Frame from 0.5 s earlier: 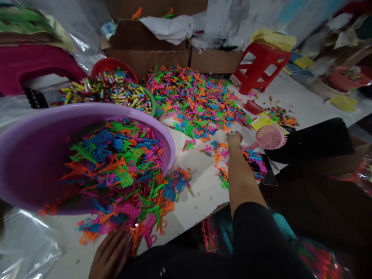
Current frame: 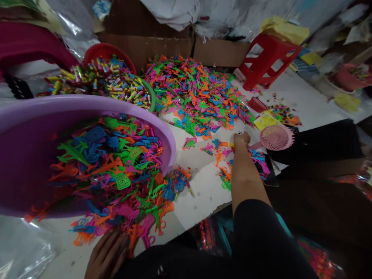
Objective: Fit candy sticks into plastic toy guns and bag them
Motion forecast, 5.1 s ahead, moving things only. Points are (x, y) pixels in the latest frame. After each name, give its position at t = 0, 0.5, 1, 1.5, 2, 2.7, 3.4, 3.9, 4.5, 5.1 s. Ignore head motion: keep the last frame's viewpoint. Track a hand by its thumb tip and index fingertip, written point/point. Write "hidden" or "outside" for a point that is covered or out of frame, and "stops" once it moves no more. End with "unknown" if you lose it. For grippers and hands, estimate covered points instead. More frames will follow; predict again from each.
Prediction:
pink toy gun: (189, 143) (189, 143) (189, 143) (189, 143) (203, 156) (160, 218) (135, 241) (145, 241) (168, 218) (164, 233)
blue-capped candy stick: hidden hidden hidden hidden hidden hidden hidden hidden (140, 255) (136, 236)
left hand: (121, 249)/(129, 238) (121, 248)/(129, 238) (123, 248)/(129, 239) (120, 248)/(123, 236) (125, 252)/(130, 242) (126, 233)/(132, 222) (114, 240)/(119, 221) (132, 235)/(142, 223) (144, 246)/(146, 225) (128, 242)/(125, 232)
right hand: (236, 133)/(240, 131) (231, 133)/(242, 125) (207, 152)/(205, 151) (189, 149)/(189, 140) (196, 162)/(197, 158) (161, 229)/(151, 213) (149, 239)/(147, 223) (145, 238)/(141, 237) (167, 214)/(163, 206) (163, 231)/(155, 223)

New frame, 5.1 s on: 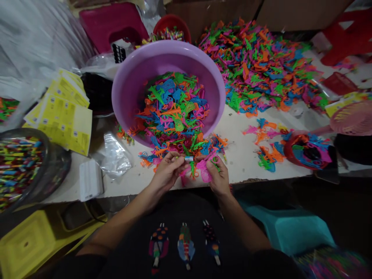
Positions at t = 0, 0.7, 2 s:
purple plastic basin: (169, 94) (169, 94) (168, 103)
left hand: (185, 158)/(180, 156) (190, 164)/(196, 158) (136, 119)/(132, 119)

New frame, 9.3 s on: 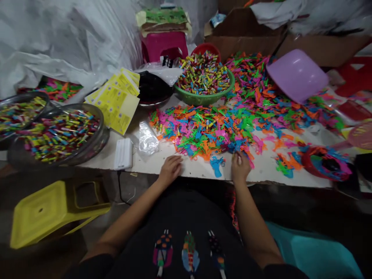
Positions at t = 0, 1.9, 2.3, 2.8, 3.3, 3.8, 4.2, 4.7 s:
left hand: (180, 164)/(184, 160) (179, 135)/(181, 135) (171, 130)/(169, 127) (198, 160)/(200, 158) (198, 167)/(201, 162) (181, 156)/(176, 145) (199, 156)/(192, 143) (198, 157)/(190, 142)
right hand: (235, 154)/(234, 150) (227, 154)/(221, 149) (225, 150)/(223, 149) (207, 155)/(211, 163) (202, 158)/(206, 166) (243, 152)/(253, 151) (215, 152)/(220, 144) (204, 81)/(209, 72)

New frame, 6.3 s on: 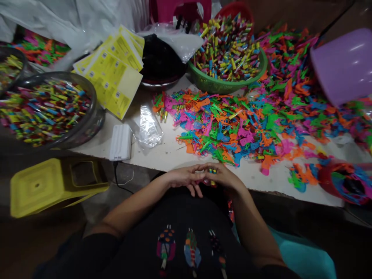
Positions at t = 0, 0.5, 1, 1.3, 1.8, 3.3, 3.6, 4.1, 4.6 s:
bunch of candy sticks: (210, 176) (190, 163) (202, 176) (199, 167) (195, 171) (191, 165) (193, 164) (196, 168) (197, 169)
green toy gun: hidden hidden hidden hidden hidden (211, 165) (211, 166) (213, 172) (212, 172)
left hand: (206, 176)/(211, 167) (188, 148)/(191, 149) (210, 176)/(209, 179) (206, 165)/(205, 169) (199, 161)/(201, 164) (204, 167)/(200, 163) (206, 167)/(203, 159) (207, 173)/(207, 164) (207, 175)/(207, 167)
right hand: (202, 175)/(198, 172) (195, 161)/(194, 157) (211, 157)/(209, 164) (215, 155)/(213, 161) (203, 167)/(204, 162) (229, 160)/(222, 152) (211, 164)/(205, 164) (213, 165)/(212, 171) (213, 165)/(211, 171)

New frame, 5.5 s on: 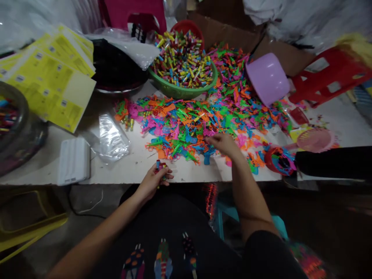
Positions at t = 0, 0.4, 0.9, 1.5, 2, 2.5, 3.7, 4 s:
bunch of candy sticks: (160, 169) (166, 166) (161, 166) (169, 171) (173, 176) (167, 165) (161, 163) (159, 161)
orange toy gun: hidden hidden (187, 174) (183, 167) (186, 167) hidden hidden hidden
left hand: (171, 168)/(168, 167) (175, 168)/(173, 165) (173, 168)/(169, 164) (180, 174)/(177, 172) (183, 180)/(180, 179) (173, 165)/(171, 165) (167, 161)/(169, 161) (165, 158)/(165, 160)
right hand: (206, 137)/(209, 141) (195, 160)/(193, 157) (187, 186)/(187, 171) (183, 163)/(182, 164) (185, 167)/(185, 171) (185, 163)/(190, 159) (213, 153)/(212, 150) (174, 163)/(178, 151)

